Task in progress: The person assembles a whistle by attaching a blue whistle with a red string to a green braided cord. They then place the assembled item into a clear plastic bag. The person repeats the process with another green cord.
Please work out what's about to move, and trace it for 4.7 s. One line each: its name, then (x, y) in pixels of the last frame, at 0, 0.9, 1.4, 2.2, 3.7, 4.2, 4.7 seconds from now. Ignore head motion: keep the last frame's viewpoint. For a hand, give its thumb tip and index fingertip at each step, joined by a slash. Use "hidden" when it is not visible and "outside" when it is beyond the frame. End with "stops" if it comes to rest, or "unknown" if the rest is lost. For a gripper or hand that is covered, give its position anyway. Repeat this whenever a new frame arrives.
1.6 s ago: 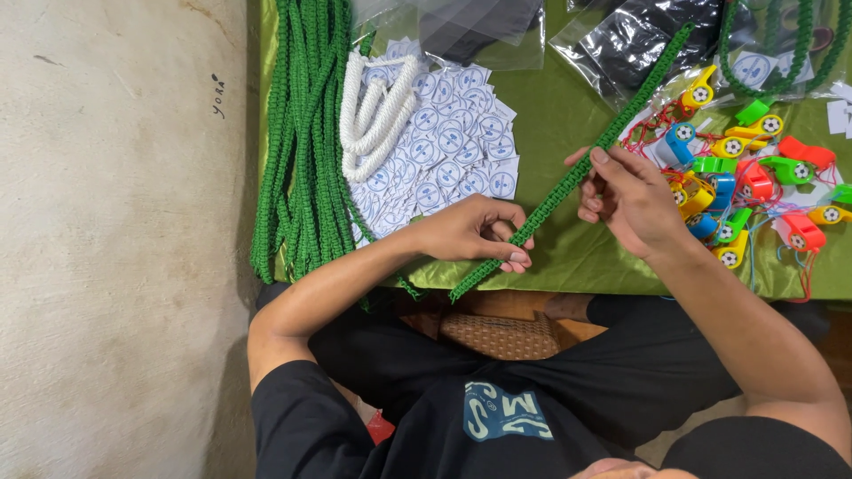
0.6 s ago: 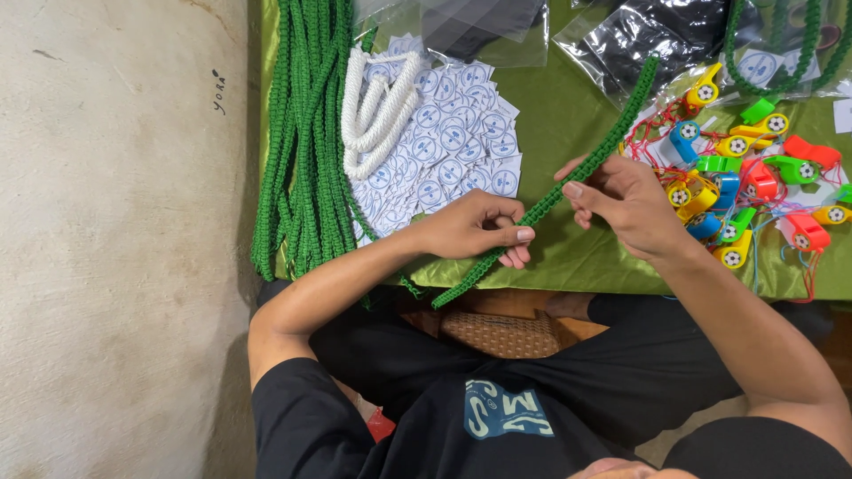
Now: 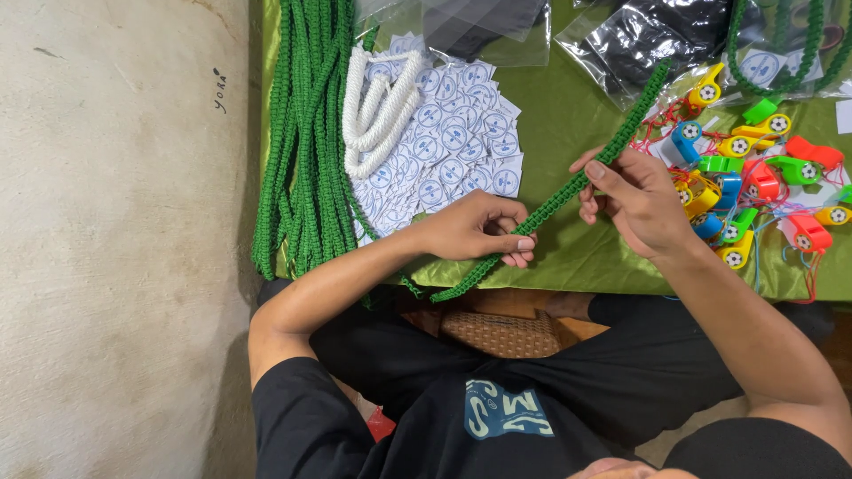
green braided cord: (546, 210) (532, 221) (530, 225) (499, 259) (455, 276) stops
blue whistle with red string: (683, 141) (683, 141) (683, 141) (683, 141) (661, 220) (631, 176) (605, 136)
left hand: (527, 244)/(527, 245) (527, 239)/(534, 238) (528, 235)/(525, 247) (524, 240)/(529, 242) (517, 211)/(499, 227) (519, 212)/(495, 229) (514, 205)/(494, 226)
right hand: (593, 165)/(579, 164) (574, 184)/(565, 182) (581, 178)/(572, 174) (558, 207)/(548, 205) (649, 217)/(678, 206) (808, 271)/(812, 259) (609, 156)/(597, 123)

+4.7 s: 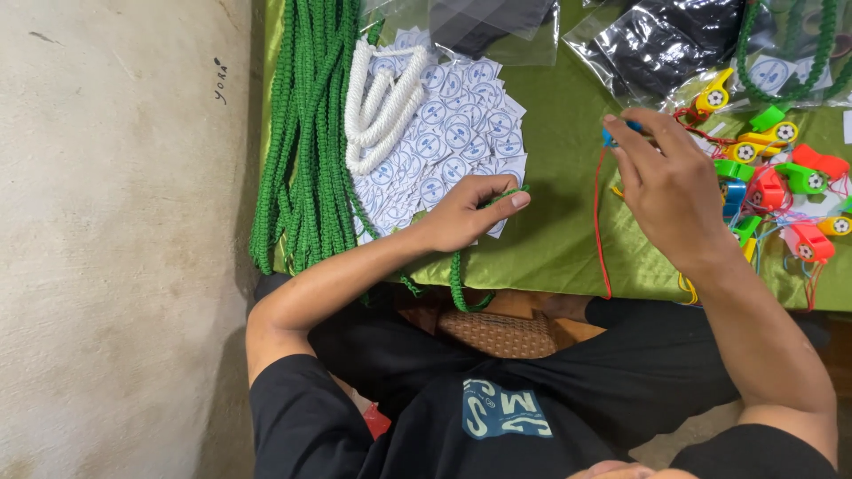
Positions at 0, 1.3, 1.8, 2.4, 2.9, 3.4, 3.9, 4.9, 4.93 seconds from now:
green braided cord: (457, 273) (457, 272) (460, 274) (461, 277) (459, 280) (459, 285) (458, 288) (474, 266) (474, 266)
blue whistle with red string: (618, 133) (596, 80) stops
left hand: (522, 200)/(501, 221) (523, 200)/(505, 220) (521, 195)/(529, 201) (518, 208)/(529, 197) (527, 213)/(541, 207) (531, 240)/(539, 236) (526, 251)/(558, 246) (530, 210)/(522, 186) (530, 210)/(521, 182)
right hand: (620, 153)/(610, 119) (603, 225)/(605, 206) (586, 220)/(575, 211) (576, 223)/(571, 213) (562, 224)/(557, 227) (552, 232)/(551, 230) (553, 241)/(557, 246) (595, 232)/(612, 229) (604, 224)/(624, 220)

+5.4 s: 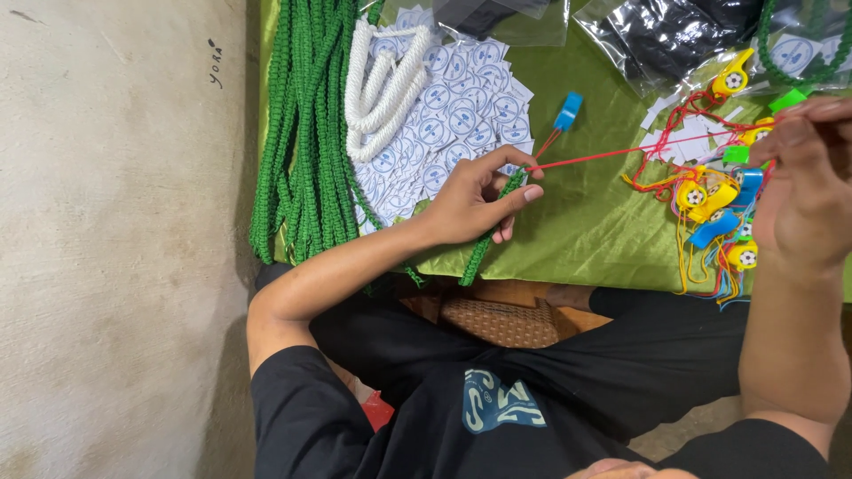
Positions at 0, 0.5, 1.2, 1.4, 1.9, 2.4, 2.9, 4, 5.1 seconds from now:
blue whistle with red string: (568, 112) (563, 144) (553, 198) (551, 202) (550, 190) (559, 185) (552, 184) hidden (546, 238)
left hand: (534, 197)/(538, 179) (530, 185)/(535, 196) (529, 194)/(536, 214) (528, 193)/(533, 213) (517, 175)/(531, 190) (536, 205)/(549, 195) (539, 212)/(549, 207) (544, 226)/(549, 222) (530, 222)/(552, 217)
right hand: (795, 127)/(818, 114) (849, 92)/outside (582, 202)/(574, 190) (599, 189)/(592, 186) (568, 206)/(564, 210) (556, 232)/(541, 230) (589, 213)/(582, 206) (562, 218)/(563, 212) (559, 227)/(557, 227)

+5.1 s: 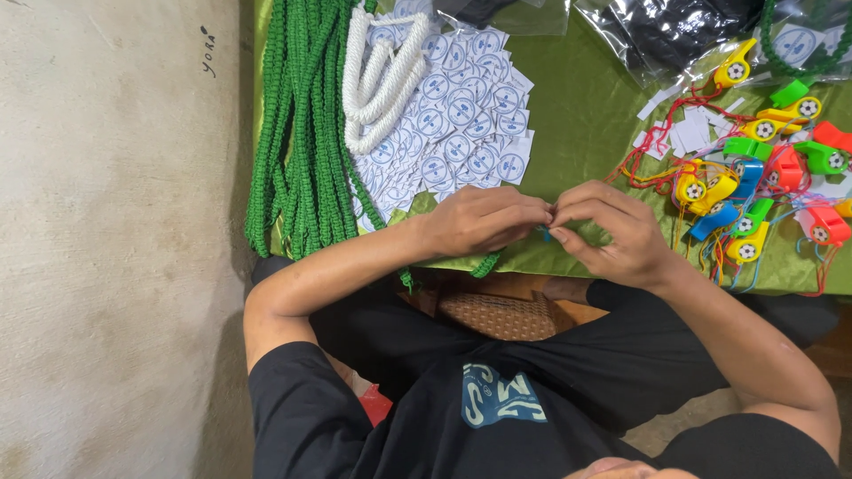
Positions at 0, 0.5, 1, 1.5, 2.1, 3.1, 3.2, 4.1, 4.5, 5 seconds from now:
green braided cord: (486, 265) (488, 263) (489, 263) (489, 264) (487, 267) (559, 180) (546, 149) (453, 94) (441, 137) (476, 160)
blue whistle with red string: (546, 234) (543, 237) (541, 242) (544, 247) (544, 252) (749, 169) (776, 156) (575, 243) (503, 275) hidden
left hand: (529, 217)/(552, 213) (533, 218)/(555, 217) (536, 221)/(551, 222) (542, 226)/(549, 224) (546, 234)/(552, 231) (512, 222)/(494, 222) (506, 190)/(484, 194) (435, 87)/(462, 88) (433, 105)/(468, 129) (434, 86)/(451, 45)
right hand: (558, 223)/(556, 223) (562, 215)/(561, 216) (558, 221)/(561, 221) (563, 215)/(563, 213) (600, 186)/(599, 190) (842, 124)/(817, 110) outside/(804, 112) (526, 241)/(517, 234) (511, 272)/(511, 268) (574, 216)/(580, 198)

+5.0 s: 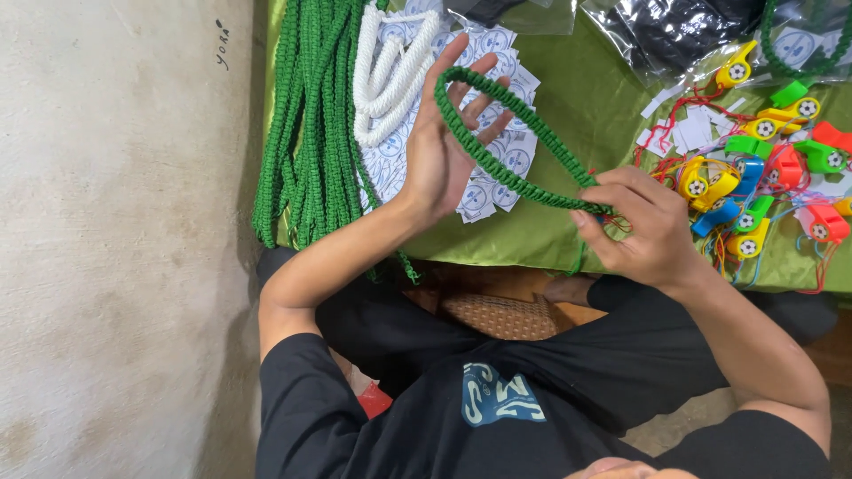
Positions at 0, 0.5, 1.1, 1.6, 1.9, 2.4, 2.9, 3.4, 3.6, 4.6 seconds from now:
green braided cord: (486, 157) (518, 115) (516, 114) (516, 114) (522, 150) (604, 135) (626, 120) (637, 125) stops
blue whistle with red string: hidden hidden (593, 229) (590, 215) (597, 214) (609, 212) (620, 210) (639, 221) stops
clear plastic bag: hidden hidden hidden hidden hidden hidden hidden outside (496, 21) (550, 171)
left hand: (446, 84)/(464, 44) (449, 77)/(455, 64) (436, 79)/(451, 60) (436, 79)/(450, 56) (458, 89)/(476, 68) (478, 79)/(488, 36) (471, 15)/outside outside (502, 24)/(507, 13) (528, 241)/(521, 202)
right hand: (581, 215)/(587, 197) (575, 204)/(573, 189) (573, 208)/(585, 179) (582, 200)/(593, 185) (594, 205)/(577, 172) (617, 162)/(637, 145) (602, 160)/(640, 148) (636, 139)/(661, 114) (648, 133)/(734, 48) (603, 172)/(584, 160)

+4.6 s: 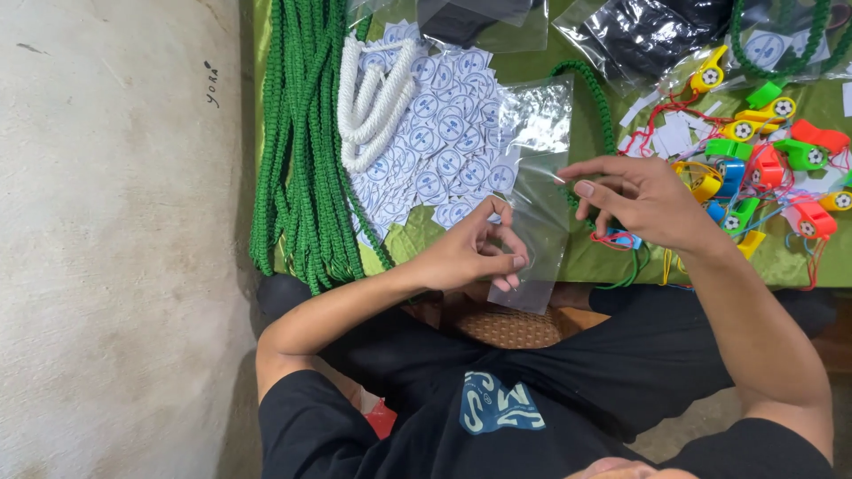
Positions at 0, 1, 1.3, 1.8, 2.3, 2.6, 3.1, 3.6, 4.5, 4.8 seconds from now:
green braided cord: (608, 140) (608, 140) (608, 160) (586, 156) (618, 160) (609, 162) (603, 168) (584, 185) (543, 202) (522, 162)
blue whistle with red string: (623, 239) (623, 239) (619, 249) (612, 249) (636, 223) (651, 207) (679, 177) (661, 185) (620, 144) (602, 126)
clear plastic bag: (531, 193) (423, 311) (452, 247) (461, 228) (468, 246) (468, 250) (468, 257) (471, 268) (501, 251) (512, 228)
left hand: (515, 263)/(505, 225) (384, 322)/(399, 313) (445, 206)/(448, 213) (470, 184)/(479, 177) (486, 205)/(483, 196) (490, 217)/(486, 200) (493, 222)/(490, 207) (504, 234)/(501, 223) (522, 254)/(529, 212) (523, 224)/(533, 182)
right hand: (583, 191)/(564, 179) (567, 199)/(592, 134) (572, 186)/(609, 114) (598, 172)/(598, 134) (677, 145)/(653, 136) (671, 157)/(632, 140) (653, 153)/(619, 148) (639, 176)/(599, 162) (565, 221)/(557, 173) (587, 154)/(564, 100)

